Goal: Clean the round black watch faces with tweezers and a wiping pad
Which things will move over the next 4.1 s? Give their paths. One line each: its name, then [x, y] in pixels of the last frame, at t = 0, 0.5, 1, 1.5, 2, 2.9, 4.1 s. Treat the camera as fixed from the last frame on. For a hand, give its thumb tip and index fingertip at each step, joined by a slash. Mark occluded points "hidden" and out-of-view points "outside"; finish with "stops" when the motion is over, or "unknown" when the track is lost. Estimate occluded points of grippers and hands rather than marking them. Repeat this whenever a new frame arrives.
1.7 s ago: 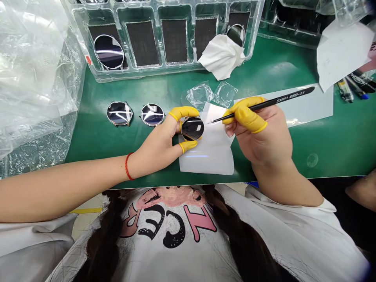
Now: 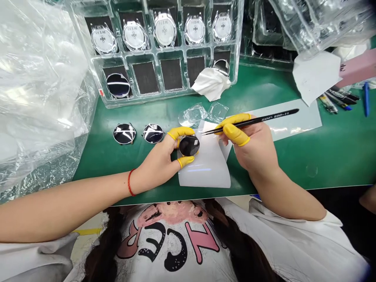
round black watch face: [189, 145] [152, 167] [129, 170] stops
black tweezers: [253, 121] [214, 165] [208, 159] [212, 159] [235, 141] [201, 179] [188, 178]
silver-backed round watch face: [104, 39] [104, 39] [104, 39] [101, 33] [135, 76] [201, 160] hidden
white wiping cloth: [211, 83] [211, 83] [211, 83] [211, 83] [211, 83] [211, 83] [177, 145]
left hand: [189, 158]/[191, 134] [160, 179]/[159, 152] [103, 131]/[85, 84] [104, 41]/[107, 31] [212, 168]/[221, 167] [202, 167]/[215, 143] [192, 151]/[196, 125]
right hand: [223, 124]/[222, 129] [203, 185]/[199, 184] [195, 180]/[191, 176] [204, 171]/[196, 176] [218, 166]/[215, 157] [192, 175]/[198, 166] [188, 149]/[178, 152]

